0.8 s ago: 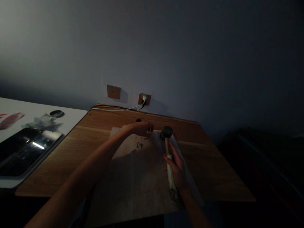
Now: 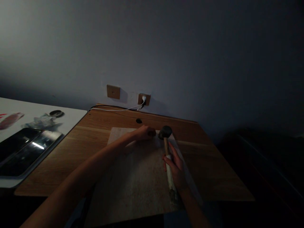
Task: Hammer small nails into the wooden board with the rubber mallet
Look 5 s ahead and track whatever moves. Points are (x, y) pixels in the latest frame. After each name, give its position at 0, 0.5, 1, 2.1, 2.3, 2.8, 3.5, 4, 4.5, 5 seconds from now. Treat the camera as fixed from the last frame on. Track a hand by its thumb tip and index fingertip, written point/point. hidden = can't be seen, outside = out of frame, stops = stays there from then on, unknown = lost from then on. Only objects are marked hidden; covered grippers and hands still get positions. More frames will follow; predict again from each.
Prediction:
rubber mallet with wooden handle: (168, 158) (168, 159) (163, 158) (165, 158) (164, 158) (164, 158) (164, 158) (159, 157) (157, 159) (156, 158)
small nail: hidden hidden hidden hidden (143, 138) (145, 136) (147, 133) (148, 131) (148, 133) hidden
left hand: (150, 137)/(154, 137) (149, 139)/(153, 139) (151, 139)/(155, 133) (139, 144)/(142, 144) (140, 144)/(142, 143) (139, 141)/(143, 141) (143, 138)/(146, 137) stops
right hand: (164, 155)/(168, 142) (165, 155)/(168, 142) (158, 154)/(162, 140) (160, 154)/(165, 141) (160, 154)/(165, 141) (160, 153)/(164, 141) (160, 154)/(165, 141) (156, 154)/(159, 140) (152, 156)/(156, 142) (153, 156)/(155, 141)

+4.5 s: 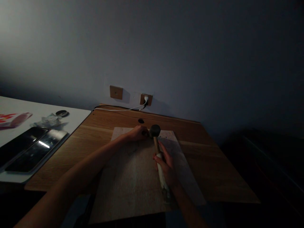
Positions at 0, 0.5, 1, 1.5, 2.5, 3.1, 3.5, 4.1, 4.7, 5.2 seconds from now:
small nail: hidden hidden hidden hidden hidden hidden hidden (137, 142) (139, 136) (140, 132)
left hand: (146, 138)/(148, 137) (146, 138)/(148, 136) (136, 142)/(138, 141) (138, 141)/(142, 138) (139, 137)/(143, 136) (141, 138)/(146, 129) (140, 138)/(146, 129) (136, 146)/(138, 146) (136, 136)/(139, 135) (135, 137)/(140, 132)
right hand: (154, 155)/(158, 141) (154, 155)/(157, 141) (155, 154)/(159, 141) (155, 155)/(159, 141) (155, 149)/(157, 155) (150, 146)/(148, 152) (148, 148)/(149, 153) (153, 147)/(154, 153) (153, 148)/(154, 153) (149, 149)/(150, 154)

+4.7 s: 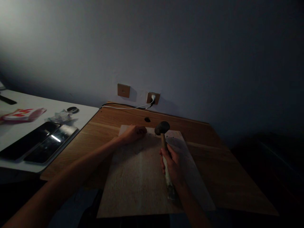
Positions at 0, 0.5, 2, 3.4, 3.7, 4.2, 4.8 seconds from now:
rubber mallet with wooden handle: (165, 156) (161, 157) (159, 157) (159, 156) (159, 156) (153, 153) (152, 155)
small nail: hidden hidden (139, 143) hidden (140, 133) stops
left hand: (142, 135)/(145, 134) (142, 135)/(147, 131) (137, 148)/(139, 147) (137, 134)/(140, 134) (138, 135)/(140, 135) (137, 135)/(142, 129) (136, 145)/(136, 140)
right hand: (160, 147)/(161, 153) (156, 148)/(157, 153) (155, 147)/(155, 152) (154, 148)/(155, 152) (154, 148)/(155, 153) (147, 147)/(148, 151) (147, 149)/(147, 149)

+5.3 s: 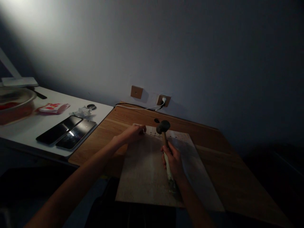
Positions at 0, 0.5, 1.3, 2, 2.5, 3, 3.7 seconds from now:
rubber mallet with wooden handle: (166, 151) (166, 151) (160, 150) (155, 150) (176, 161) (165, 168) (165, 164)
left hand: (141, 136)/(145, 135) (142, 134)/(146, 134) (144, 134)/(149, 127) (142, 134)/(147, 126) (144, 133)/(147, 127) (143, 130)/(145, 127) (137, 168)/(137, 157)
right hand: (162, 145)/(162, 150) (162, 145)/(162, 149) (158, 146)/(157, 150) (151, 146)/(150, 146) (171, 157)/(174, 146) (165, 161)/(160, 164) (198, 188)/(196, 174)

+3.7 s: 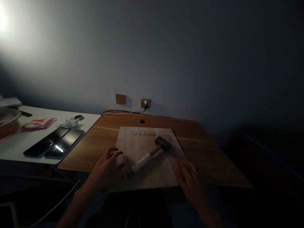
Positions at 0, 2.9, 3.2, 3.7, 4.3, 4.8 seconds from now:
rubber mallet with wooden handle: (150, 156) (150, 156) (150, 156) (150, 156) (153, 171) (166, 166)
pale wooden board: (148, 155) (176, 160) (156, 162) (148, 164) (145, 165) (145, 165)
left hand: (123, 163)/(123, 154) (141, 163)/(146, 162) (122, 163)/(126, 160) (117, 161)/(119, 157) (126, 140)/(129, 139) (127, 137)/(129, 139)
right hand: (176, 169)/(175, 159) (221, 188)/(217, 184) (200, 186)/(198, 181) (191, 177)/(188, 167) (155, 167)/(148, 168) (168, 150)/(160, 145)

